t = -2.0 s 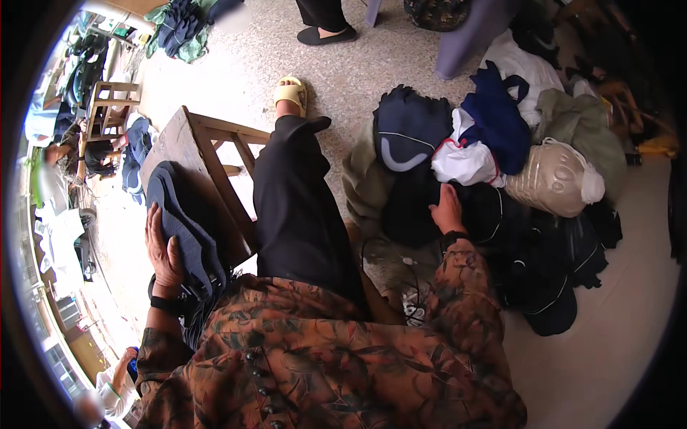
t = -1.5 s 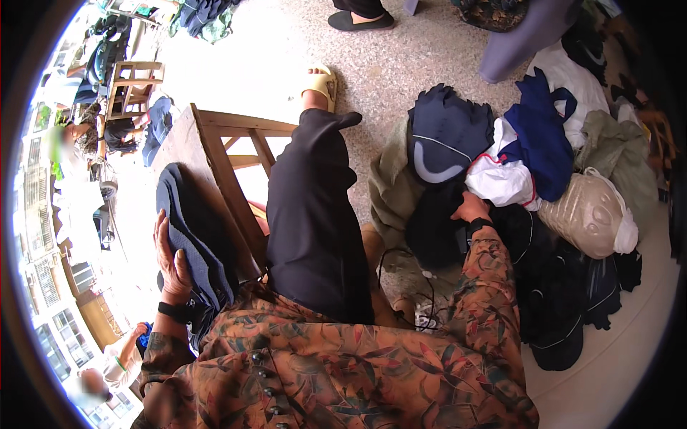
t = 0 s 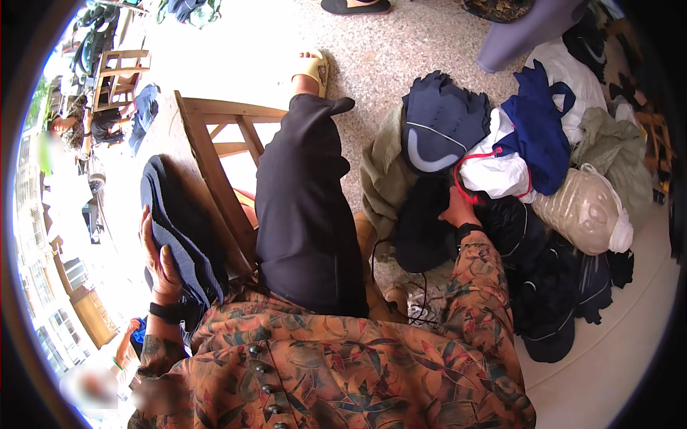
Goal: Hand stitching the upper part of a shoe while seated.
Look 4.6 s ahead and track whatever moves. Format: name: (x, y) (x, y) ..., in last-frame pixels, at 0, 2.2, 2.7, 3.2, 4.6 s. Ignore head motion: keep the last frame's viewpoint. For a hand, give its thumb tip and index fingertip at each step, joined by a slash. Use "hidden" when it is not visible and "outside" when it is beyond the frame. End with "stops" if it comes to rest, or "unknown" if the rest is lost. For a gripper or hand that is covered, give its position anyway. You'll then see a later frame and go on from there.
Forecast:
stack of navy shoe uppers: hidden (206, 259) (120, 243) (214, 189) hidden
right hand: (442, 218)/(452, 194) (166, 327)/(178, 257) (81, 295)/(72, 242) (197, 197)/(192, 164) (612, 225)/(619, 229)

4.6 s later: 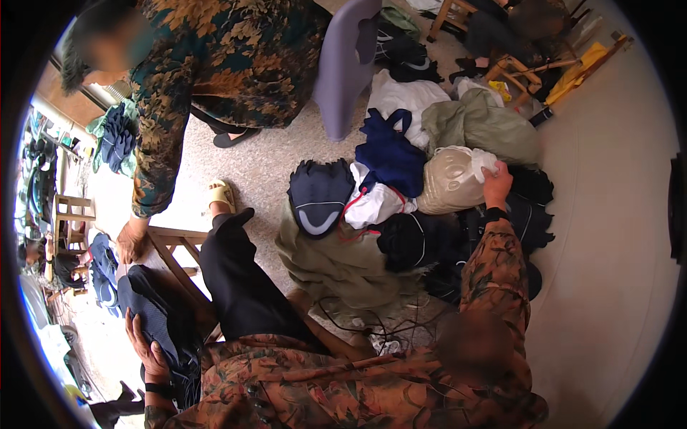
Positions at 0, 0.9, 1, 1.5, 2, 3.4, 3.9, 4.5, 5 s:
stack of navy shoe uppers: hidden (166, 307) (165, 305) (176, 316) stops
white elastic loop: hidden (193, 226) (146, 276) (108, 330) (140, 323) (171, 317) stops
right hand: (485, 169)/(494, 165) (191, 213)/(193, 212) (138, 260)/(141, 260) (102, 329)/(104, 329) (138, 312)/(145, 298) (173, 302)/(152, 263) (166, 299)/(151, 266) stops

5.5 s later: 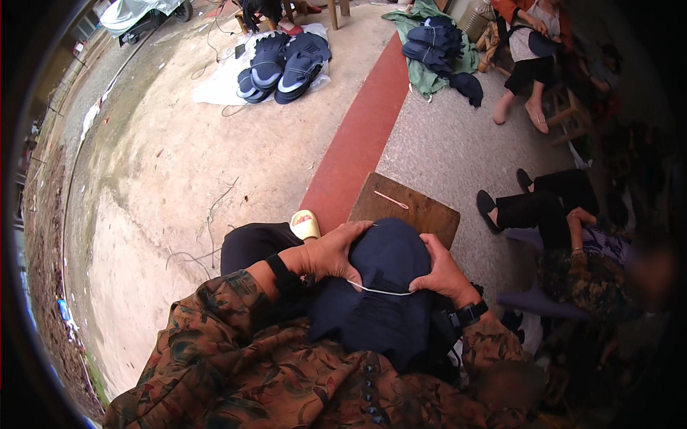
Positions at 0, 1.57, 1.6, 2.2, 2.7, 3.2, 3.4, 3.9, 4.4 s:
stack of navy shoe uppers: (378, 290) (376, 296) (376, 296) (381, 307) (382, 306) (381, 314) (382, 312) (387, 313) (387, 315)
white elastic loop: (384, 293) (381, 298) (380, 298) (389, 314) (390, 309) (392, 323) (392, 319) (395, 321) (392, 329)
left hand: (360, 291)/(373, 224) (379, 269)/(383, 237) (380, 270)/(384, 237) (386, 285)/(398, 249) (384, 280)/(388, 244) (383, 293)/(390, 255) (384, 292)/(389, 252) (370, 290)/(371, 265) (362, 288)/(349, 283)
right hand: (405, 291)/(414, 239) (406, 297)/(414, 243) (407, 298)/(415, 243) (416, 307)/(405, 243) (425, 290)/(415, 241) (432, 281)/(400, 255) (431, 284)/(404, 253) (439, 292)/(420, 258) (446, 302)/(427, 256)

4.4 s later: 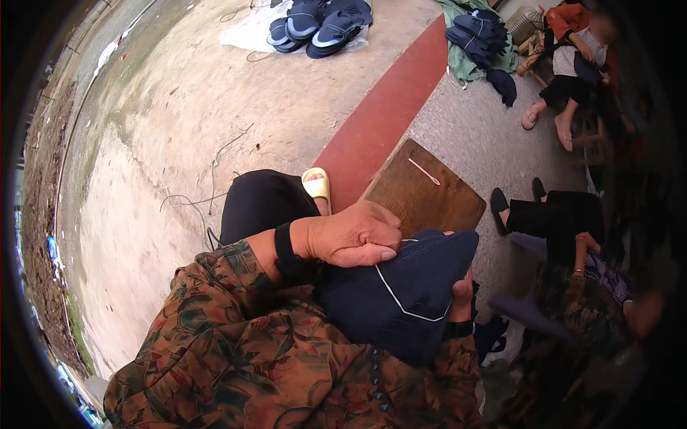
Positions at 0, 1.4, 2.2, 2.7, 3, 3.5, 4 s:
stack of navy shoe uppers: (399, 295) (392, 276) (396, 268) (393, 265) (394, 262) (392, 265) (401, 280)
white elastic loop: (405, 311) (390, 269) (375, 291) (372, 291) (377, 289) (372, 293) (360, 318)
left hand: (388, 261)/(372, 253) (345, 287)/(334, 260) (331, 299)/(320, 273) (324, 286)/(315, 263) (330, 286)/(323, 266) (331, 292)/(321, 276) (323, 312)/(314, 296)
right hand: (463, 291)/(446, 240) (425, 292)/(439, 288) (383, 329)/(412, 330) (387, 329)/(418, 322) (432, 286)/(425, 306) (424, 289)/(428, 271) (431, 299)/(435, 276)

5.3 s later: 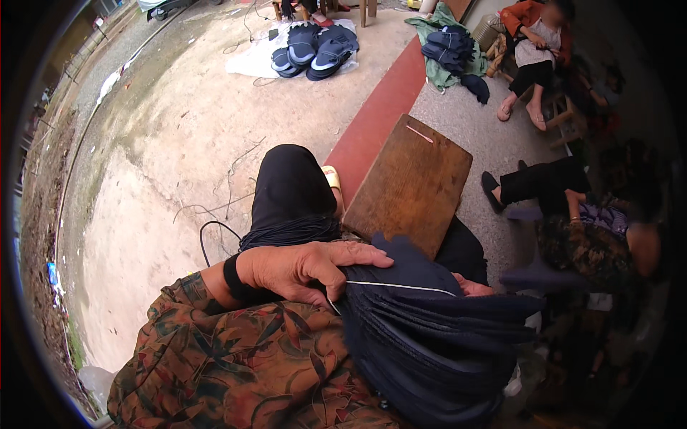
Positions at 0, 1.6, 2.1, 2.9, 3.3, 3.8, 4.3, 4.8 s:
stack of navy shoe uppers: (429, 332) (435, 341) (444, 354) (452, 278) (450, 244) (485, 288) (461, 382) (447, 378)
white elastic loop: (397, 286) (427, 281) (428, 288) (368, 271) (451, 275) (495, 307) (472, 390) (461, 383)
left hand: (331, 315)/(323, 306) (385, 278)/(425, 244) (398, 308)/(428, 293) (375, 265)/(418, 228) (400, 239)/(408, 207) (498, 275)/(488, 233) (455, 284)/(444, 254) (426, 251)/(423, 240)
right hand: (471, 302)/(449, 278) (451, 287)/(450, 286) (456, 301)/(451, 295) (500, 273)/(459, 246) (478, 286)/(458, 249) (468, 318)/(467, 297) (440, 393)/(439, 382) (436, 379)/(423, 382)

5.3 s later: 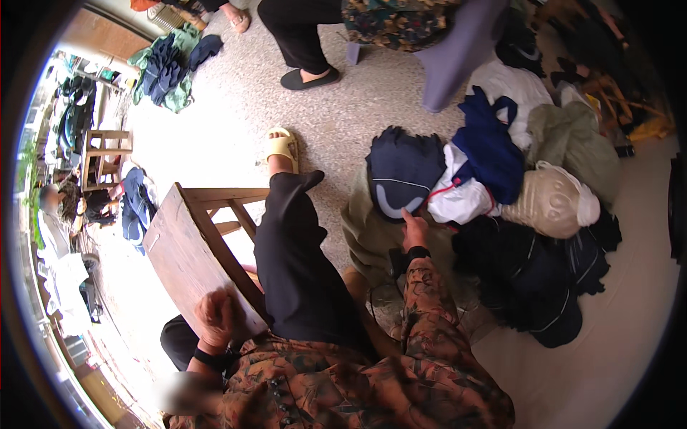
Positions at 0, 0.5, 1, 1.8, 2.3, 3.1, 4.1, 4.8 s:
white elastic loop: (400, 182) (387, 185) (375, 189) (380, 192) (402, 214) hidden hidden hidden
navy shoe upper with grey trim: (404, 172) (404, 172) (404, 172) (404, 172) (404, 172) (404, 172) (404, 172) (415, 145)
left hand: (225, 300)/(224, 297) (227, 313)/(223, 310) (230, 314)/(225, 311) (232, 315)/(228, 311) (232, 300)/(229, 300) (216, 287)/(216, 290) (221, 299)/(221, 297) (224, 309)/(222, 308)
right hand: (402, 210)/(407, 214) (406, 200)/(411, 191) (388, 214)/(390, 202) (397, 194)/(395, 194) (411, 203)/(409, 201) (590, 195)/(591, 193) (407, 203)/(412, 206) (432, 149)/(434, 155)

